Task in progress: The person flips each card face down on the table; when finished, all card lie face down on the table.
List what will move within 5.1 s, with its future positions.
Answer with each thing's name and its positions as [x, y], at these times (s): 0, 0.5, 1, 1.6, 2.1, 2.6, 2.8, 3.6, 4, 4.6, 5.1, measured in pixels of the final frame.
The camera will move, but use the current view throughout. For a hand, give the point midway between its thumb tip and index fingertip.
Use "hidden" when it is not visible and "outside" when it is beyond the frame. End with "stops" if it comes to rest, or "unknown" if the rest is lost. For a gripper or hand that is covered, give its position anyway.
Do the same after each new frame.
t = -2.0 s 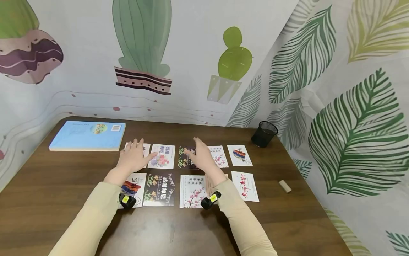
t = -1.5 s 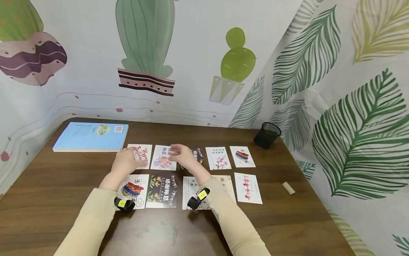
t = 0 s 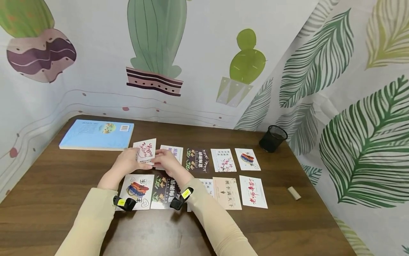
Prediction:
left hand: [146, 158] [149, 149] [151, 148] [143, 143] [132, 144] [131, 150] [130, 152] [131, 156] [134, 152] [162, 152] [165, 154]
right hand: [151, 156] [154, 156] [151, 155] [147, 155] [148, 157] [150, 159] [149, 160] [155, 155] [180, 151] [184, 158] [183, 160]

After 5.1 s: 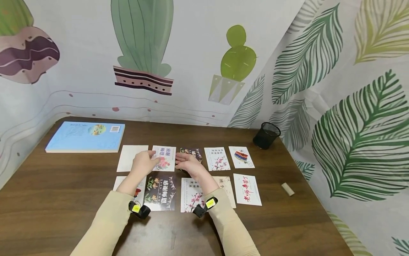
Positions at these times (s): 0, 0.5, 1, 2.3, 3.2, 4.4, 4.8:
pale card with purple text and pink flowers: [163, 159] [163, 157] [163, 155] [162, 149] [161, 146] [161, 156] [161, 158]
left hand: [157, 155] [156, 155] [157, 155] [162, 148] [160, 147] [150, 154] [150, 154]
right hand: [176, 160] [176, 158] [172, 158] [170, 155] [162, 156] [172, 158] [171, 159]

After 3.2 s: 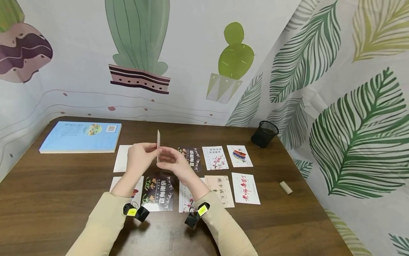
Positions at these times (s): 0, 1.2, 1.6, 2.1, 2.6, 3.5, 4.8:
pale card with purple text and pink flowers: [158, 146] [158, 156] stops
left hand: [158, 146] [148, 154] [147, 154] [147, 152] [158, 153] [182, 155] [182, 156]
right hand: [159, 156] [169, 158] [169, 159] [169, 159] [181, 154] [203, 157] [197, 158]

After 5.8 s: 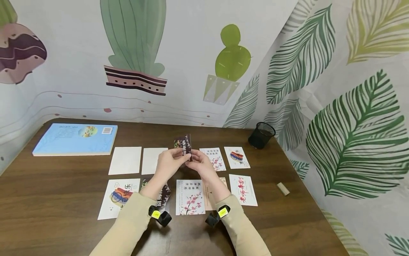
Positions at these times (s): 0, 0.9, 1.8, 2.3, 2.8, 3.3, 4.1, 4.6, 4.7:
dark floral card with white text: [183, 149] [182, 151] [187, 156] [188, 158] stops
left hand: [186, 152] [181, 149] [177, 155] [176, 157] [178, 161] [178, 162] [193, 160] [205, 162] [206, 162]
right hand: [187, 157] [184, 157] [196, 157] [198, 159] [198, 160] [202, 159] [225, 155] [224, 158] [224, 159]

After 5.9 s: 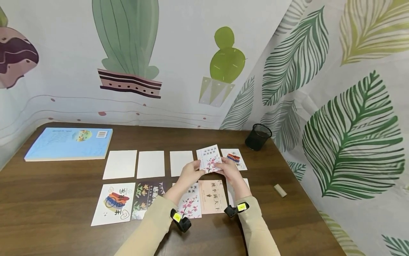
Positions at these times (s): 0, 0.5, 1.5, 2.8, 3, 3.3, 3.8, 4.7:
white card with plum blossoms: [210, 159] [207, 153] [195, 151] [205, 158] [205, 160] stops
left hand: [203, 166] [209, 160] [202, 154] [196, 159] [196, 161] [197, 162] [199, 164] [200, 164]
right hand: [216, 161] [213, 157] [199, 160] [215, 160] [216, 161] [220, 161] [220, 161] [228, 160]

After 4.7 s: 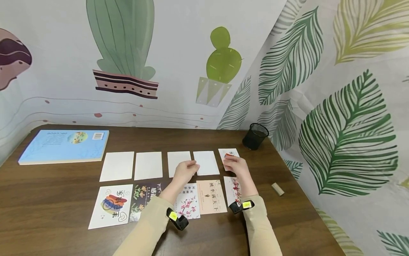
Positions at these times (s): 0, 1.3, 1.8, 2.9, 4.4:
white card with red and blue illustration: [231, 159] [231, 159] [231, 159] [231, 154] [223, 150]
left hand: [198, 164] [228, 162] [228, 163] [225, 156] [220, 149]
right hand: [225, 160] [240, 161] [241, 161] [235, 155] [230, 152]

